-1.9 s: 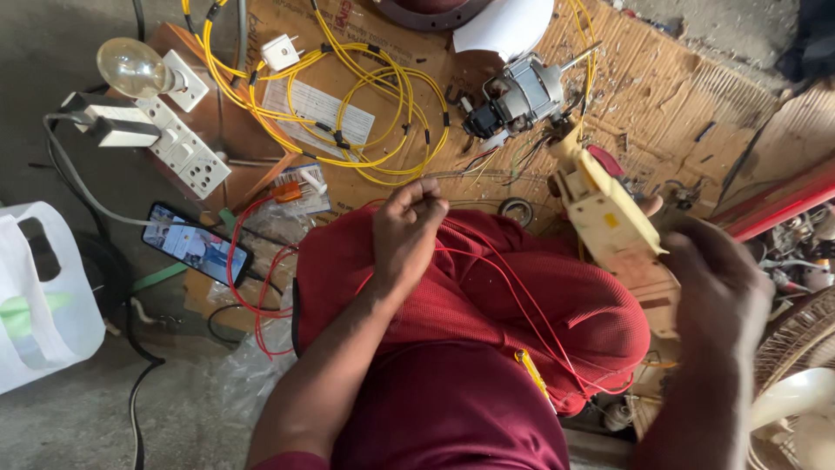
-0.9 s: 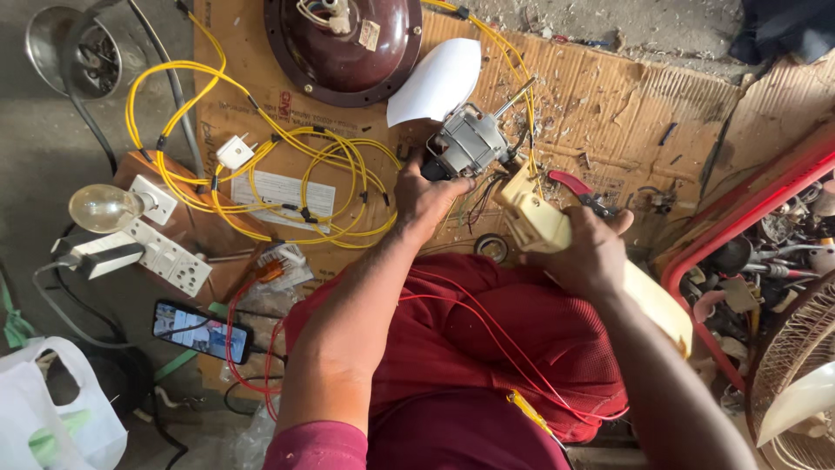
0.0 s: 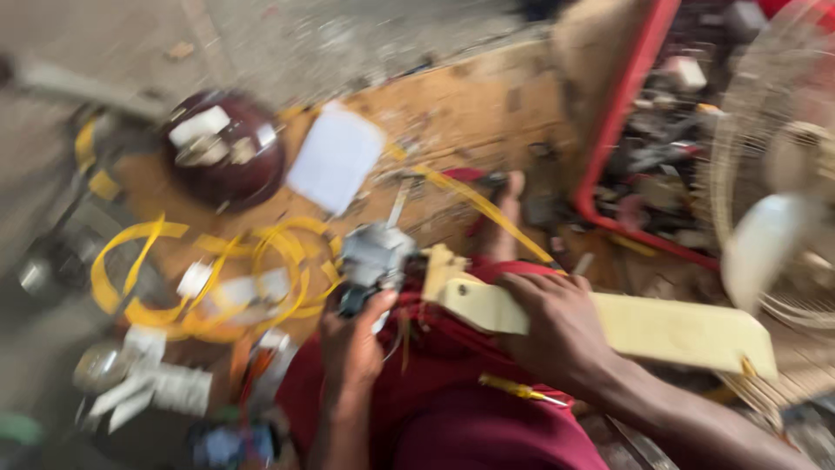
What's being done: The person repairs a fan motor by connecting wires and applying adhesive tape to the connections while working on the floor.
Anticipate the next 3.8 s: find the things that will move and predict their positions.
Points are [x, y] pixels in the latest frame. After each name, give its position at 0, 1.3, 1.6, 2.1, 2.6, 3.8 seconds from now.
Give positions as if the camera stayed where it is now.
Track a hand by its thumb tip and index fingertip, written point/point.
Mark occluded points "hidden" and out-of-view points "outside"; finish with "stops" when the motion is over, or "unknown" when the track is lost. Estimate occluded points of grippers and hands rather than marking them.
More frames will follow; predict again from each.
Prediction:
grey metal fan motor with wire leads: [373, 261] [361, 270] [369, 266] [382, 261] [396, 255] [582, 176]
long cream plastic fan housing: [607, 326] [481, 319] [471, 317] [459, 331] [465, 307] [611, 352]
left hand: [384, 297]/[372, 282] [406, 296]/[396, 302] [404, 281]/[398, 295] [281, 354]/[277, 344] outside [241, 368]/[228, 340]
right hand: [495, 343]/[499, 279] [424, 266]/[401, 233] [418, 265]/[399, 231] [407, 272]/[389, 239] [417, 258]/[398, 225] [706, 171]/[622, 146]

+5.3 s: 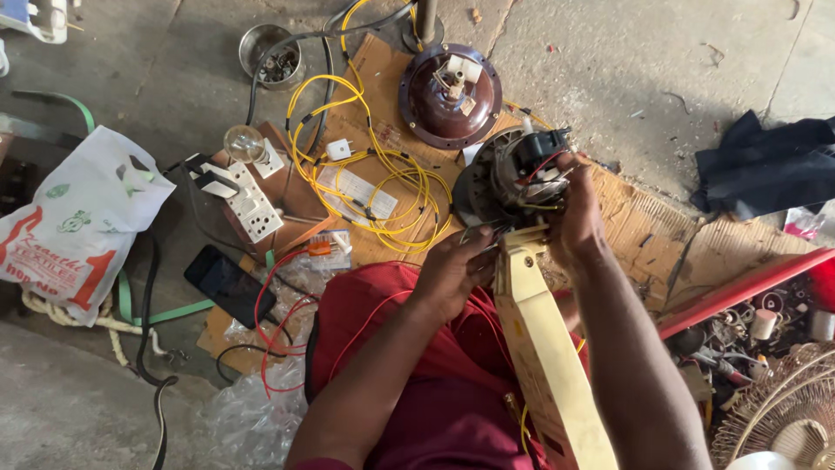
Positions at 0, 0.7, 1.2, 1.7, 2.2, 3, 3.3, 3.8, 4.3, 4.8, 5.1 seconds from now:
grey metal fan motor with wire leads: [528, 167] [535, 163] [532, 163] [550, 181] outside [613, 192] [666, 214] [588, 196] [536, 184] stops
long cream plastic fan housing: [551, 359] [551, 359] [551, 359] [548, 343] [639, 418] [571, 348] [576, 367] [546, 348] [538, 342] [557, 366] [571, 381]
dark grey plastic spool: [493, 185] [493, 185] [501, 189] [499, 191] [554, 174] [506, 188] [506, 191] [510, 196] [497, 190] stops
left hand: [481, 232]/[488, 229] [472, 231]/[476, 227] [442, 208]/[462, 217] [479, 196]/[506, 199] [548, 184]/[554, 170] [514, 205]/[502, 178] [505, 199]/[497, 177] [495, 201]/[494, 184] [471, 236]/[483, 238] [471, 261]/[468, 234] [494, 271]/[489, 232]
right hand: [571, 158]/[535, 162] [569, 208]/[575, 190] [553, 163]/[554, 174] [605, 181]/[563, 186] outside [709, 201]/[656, 171] [751, 230]/[698, 193] [645, 193]/[605, 182] [591, 190]/[568, 198] [521, 367]/[555, 304] [562, 350]/[542, 310]

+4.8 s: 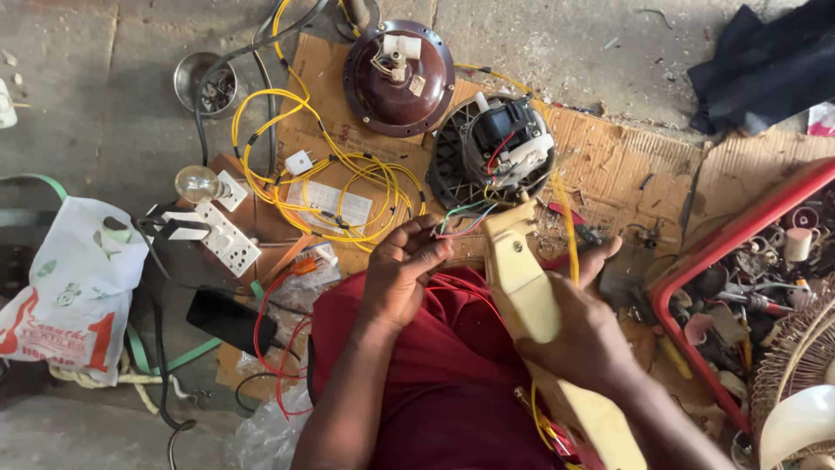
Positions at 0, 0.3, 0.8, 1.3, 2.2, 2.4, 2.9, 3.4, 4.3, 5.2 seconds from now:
long cream plastic fan housing: [551, 339] [564, 354] [568, 351] [585, 355] stops
left hand: [441, 247]/[436, 219] [461, 254]/[451, 214] [476, 268]/[465, 222] [462, 249]/[456, 222] [522, 238]/[529, 191] [527, 231]/[536, 201] [462, 219]/[466, 209] [481, 236]/[476, 220] [577, 207]/[586, 191] [572, 201]/[581, 186]
right hand: [516, 345]/[546, 273] [553, 322]/[535, 281] [568, 312]/[538, 284] [602, 251]/[607, 217] [522, 242]/[525, 227] [539, 240]/[540, 225] [591, 206]/[582, 204] [598, 202]/[595, 198] [598, 202]/[601, 180] [679, 204]/[690, 187]

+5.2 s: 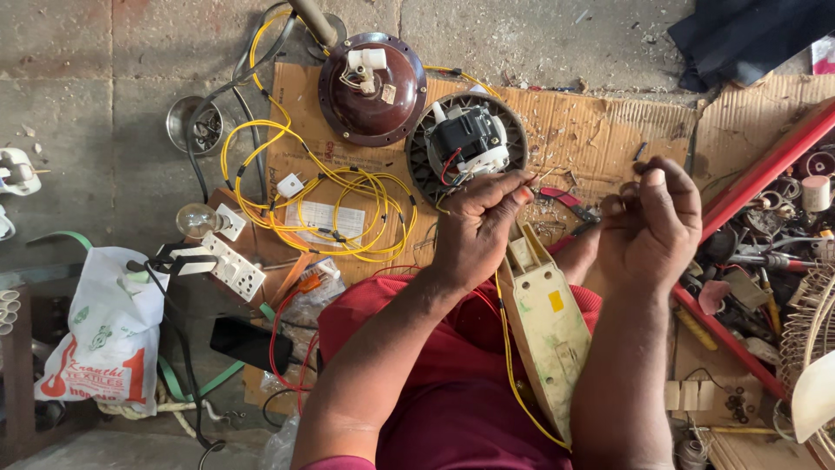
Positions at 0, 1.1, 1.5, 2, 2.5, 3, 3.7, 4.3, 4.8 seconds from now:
left hand: [524, 192]/[531, 175] [536, 220]/[540, 213] [531, 225]/[532, 226] [509, 231]/[516, 217] [464, 212]/[422, 186] [428, 207]/[428, 194] [447, 234]/[454, 216] [440, 213]/[448, 203] [457, 229]/[442, 202]
right hand: [644, 177]/[654, 157] [568, 224]/[560, 213] [579, 213]/[577, 209] [590, 241]/[585, 230] [507, 229]/[505, 204] [483, 204]/[483, 185] [471, 213]/[473, 200] [468, 203]/[474, 193] [465, 204]/[474, 195]

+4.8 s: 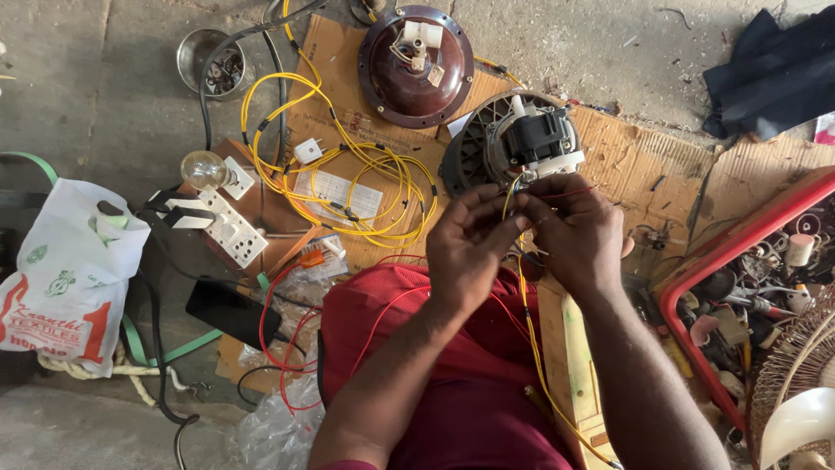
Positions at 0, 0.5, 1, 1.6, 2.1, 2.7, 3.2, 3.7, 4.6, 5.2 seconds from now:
left hand: [517, 223]/[504, 192] [534, 241]/[537, 218] [541, 249]/[546, 247] [485, 186]/[484, 185] [451, 183]/[456, 183] [503, 193]/[512, 178] [525, 180]/[532, 165] [594, 220]/[598, 208] [597, 224]/[602, 217] [600, 237]/[609, 234]
right hand: [525, 199]/[533, 191] [535, 202]/[537, 198] [530, 202]/[536, 202] [530, 203]/[541, 193] [537, 202]/[543, 190] [516, 236]/[494, 212] [544, 239]/[540, 214] [604, 255]/[609, 242] [618, 235]/[619, 220] [628, 231]/[625, 213]

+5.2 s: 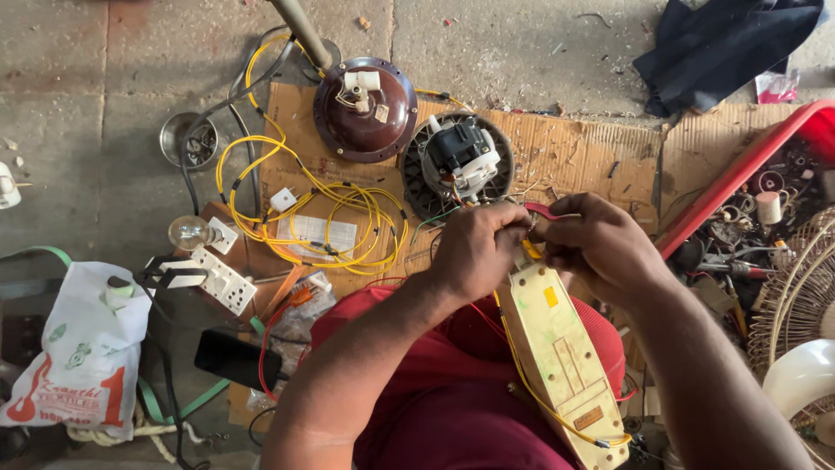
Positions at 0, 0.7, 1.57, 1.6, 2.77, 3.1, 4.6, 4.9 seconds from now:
left hand: [522, 227]/[531, 223] [522, 228]/[532, 221] [516, 223]/[526, 216] [515, 223]/[523, 214] [516, 220]/[525, 212] [514, 219]/[522, 209] [498, 235]/[489, 216] [490, 251]/[490, 235]
right hand: [556, 218]/[554, 203] [544, 228]/[532, 236] [550, 225]/[535, 223] [551, 224]/[538, 221] [535, 231]/[540, 225] [545, 229]/[542, 209] [533, 238]/[534, 231] [522, 235]/[528, 236]

